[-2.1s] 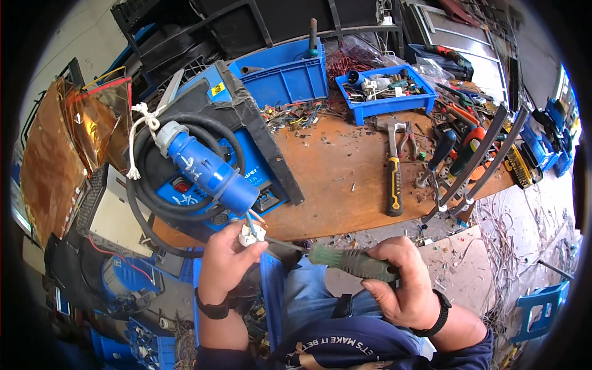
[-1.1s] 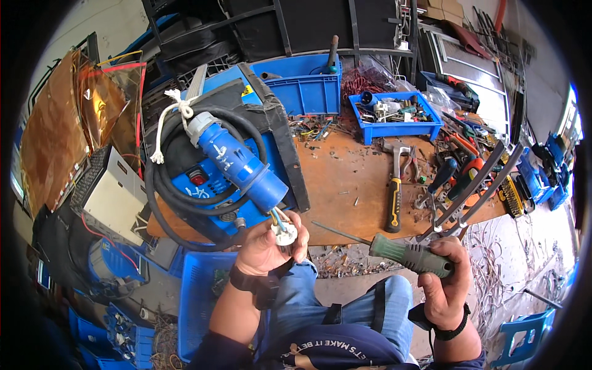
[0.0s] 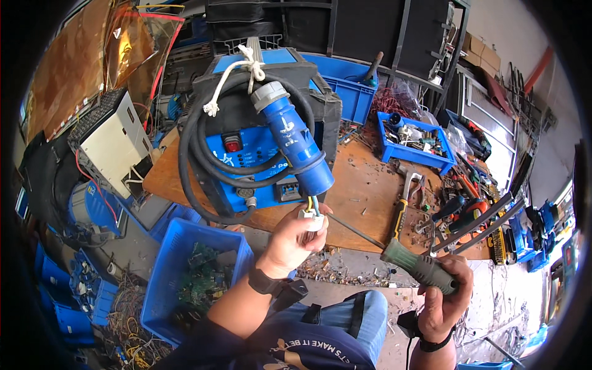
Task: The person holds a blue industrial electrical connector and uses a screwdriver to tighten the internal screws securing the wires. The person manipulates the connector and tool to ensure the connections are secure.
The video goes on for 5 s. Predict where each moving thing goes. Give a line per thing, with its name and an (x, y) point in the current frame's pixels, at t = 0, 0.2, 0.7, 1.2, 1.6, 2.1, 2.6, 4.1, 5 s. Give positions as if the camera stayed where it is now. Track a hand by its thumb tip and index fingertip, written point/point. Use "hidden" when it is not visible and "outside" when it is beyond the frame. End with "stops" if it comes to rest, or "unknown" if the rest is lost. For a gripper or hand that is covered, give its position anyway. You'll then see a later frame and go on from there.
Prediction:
green-handled screwdriver: (405, 260) (411, 259) (413, 260) (404, 259) (397, 257) (397, 256) (392, 251) (394, 256) (405, 262)
white round terminal insert: (311, 220) (312, 223) (312, 219) (309, 215) (306, 213) (303, 207) (303, 205) (310, 211) (307, 228)
blue industrial connector housing: (293, 140) (295, 140) (292, 140) (295, 139) (295, 139) (297, 145) (298, 150) (297, 148) (285, 148)
left hand: (310, 217)/(328, 215) (296, 205)/(329, 215) (294, 214)/(329, 205) (325, 220)/(306, 196) (322, 217)/(304, 196) (316, 211)/(301, 189) (314, 212)/(302, 190) (325, 222)/(316, 196) (291, 232)/(326, 229)
right hand: (427, 293)/(447, 262) (435, 291)/(453, 262) (434, 290)/(448, 265) (424, 289)/(441, 264) (416, 285)/(434, 262) (418, 278)/(435, 257) (408, 270)/(424, 254) (412, 277)/(426, 259) (423, 283)/(435, 267)

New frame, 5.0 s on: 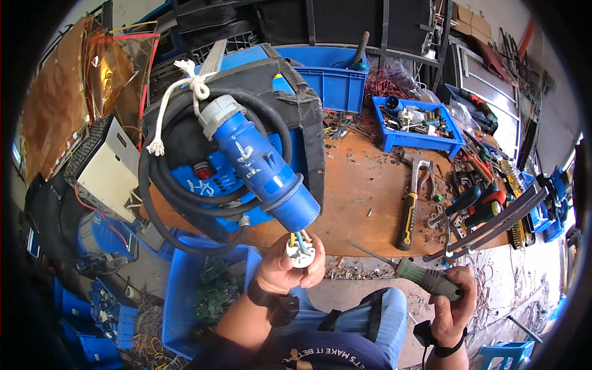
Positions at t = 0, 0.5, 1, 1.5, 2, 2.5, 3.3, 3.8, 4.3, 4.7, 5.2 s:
green-handled screwdriver: (417, 274) (412, 273) (412, 274) (406, 286) (398, 305) (381, 321) (365, 317) (360, 320) (365, 311) (370, 309) (377, 305)
blue industrial connector housing: (261, 166) (250, 168) (248, 165) (249, 165) (257, 164) (256, 164) (254, 163) stops
left hand: (280, 262)/(322, 250) (259, 258)/(306, 268) (322, 251)/(287, 223) (312, 269)/(309, 230) (314, 277)/(314, 237) (314, 278)/(310, 236) (312, 270)/(306, 229) (310, 269)/(304, 228) (313, 266)/(303, 227) (317, 264)/(305, 230) (313, 268)/(305, 234)
right hand: (437, 298)/(451, 275) (437, 296)/(447, 273) (438, 298)/(446, 275) (427, 316)/(443, 285) (417, 340)/(441, 306) (386, 355)/(419, 335) (359, 357)/(408, 330) (354, 360)/(396, 339) (357, 355)/(399, 320) (365, 348)/(404, 314) (377, 341)/(404, 315)

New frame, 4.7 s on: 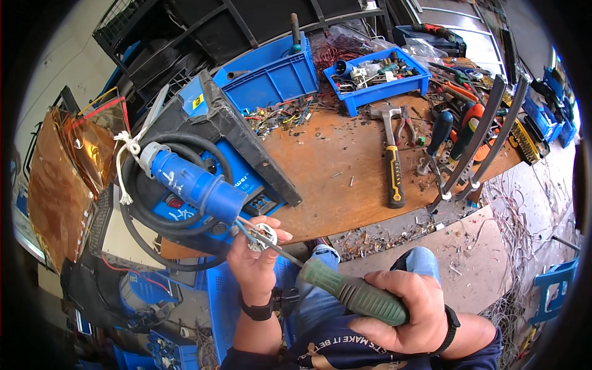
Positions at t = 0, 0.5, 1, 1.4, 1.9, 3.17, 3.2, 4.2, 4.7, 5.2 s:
green-handled screwdriver: (335, 284) (337, 279) (337, 277) (340, 260) (334, 258) (332, 257) (332, 258) (321, 261) (324, 260) (330, 267)
right hand: (344, 327)/(376, 284) (358, 317)/(363, 287) (356, 316)/(381, 269) (363, 294)/(384, 244) (359, 291)/(375, 247) (358, 290)/(378, 242) (358, 291)/(376, 245) (347, 292)/(365, 243) (350, 289)/(364, 247) (349, 292)/(351, 264)

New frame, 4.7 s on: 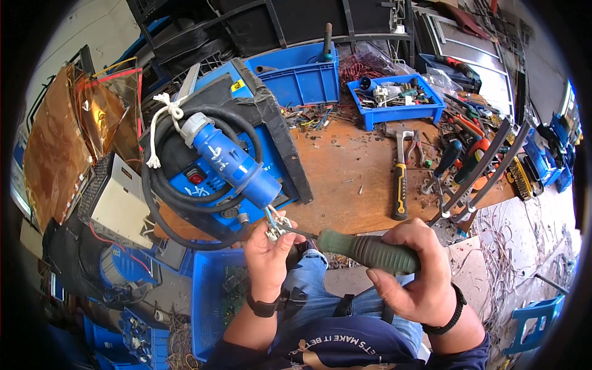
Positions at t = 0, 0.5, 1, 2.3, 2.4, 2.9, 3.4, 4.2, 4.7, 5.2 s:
green-handled screwdriver: (352, 247) (356, 253) (361, 257) (335, 178) (337, 178) (359, 174) (396, 265) (381, 264) (385, 269) (385, 269)
white round terminal insert: (278, 228) (280, 229) (288, 235) (289, 261) (287, 260) (277, 264) (289, 252) (292, 251) (295, 250) (293, 255)
left hand: (291, 233)/(283, 212) (293, 234)/(285, 214) (302, 246)/(291, 221) (309, 275)/(297, 244) (302, 277)/(293, 244) (292, 282)/(284, 249) (306, 269)/(293, 238) (313, 265)/(296, 238) stops
right hand: (369, 276)/(389, 237) (367, 279)/(378, 251) (374, 283)/(389, 247) (348, 191)/(339, 175) (350, 186)/(343, 174) (385, 183)/(377, 174) (439, 265)/(428, 256) (421, 268)/(414, 255) (418, 289)/(418, 268) (422, 282)/(421, 264)

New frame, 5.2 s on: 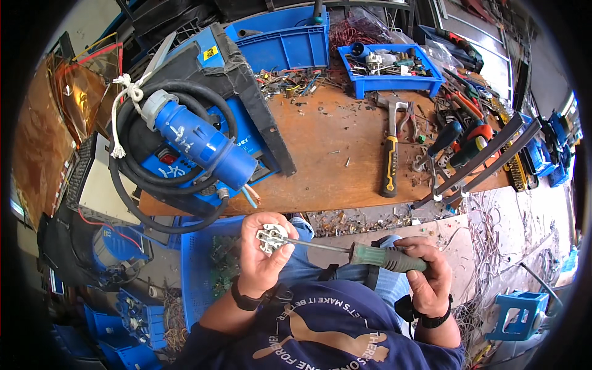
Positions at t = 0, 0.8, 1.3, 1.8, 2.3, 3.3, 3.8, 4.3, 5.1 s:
white round terminal insert: (272, 239) (275, 234) (281, 244) (283, 243) (281, 243) (283, 253) (282, 257) (279, 257) (276, 255)
left hand: (294, 247)/(274, 222) (295, 242)/(278, 222) (302, 249)/(287, 229) (303, 247)/(289, 228) (302, 248)/(288, 230) (307, 257)/(289, 237) (303, 261)/(287, 243) (300, 260)/(284, 243) (298, 258)/(281, 240)
right hand: (408, 274)/(408, 253) (395, 270)/(404, 239) (420, 254)/(407, 242) (411, 251)/(407, 234) (412, 251)/(407, 232) (417, 255)/(411, 234) (423, 255)/(411, 234) (423, 248)/(412, 230) (428, 255)/(408, 236)

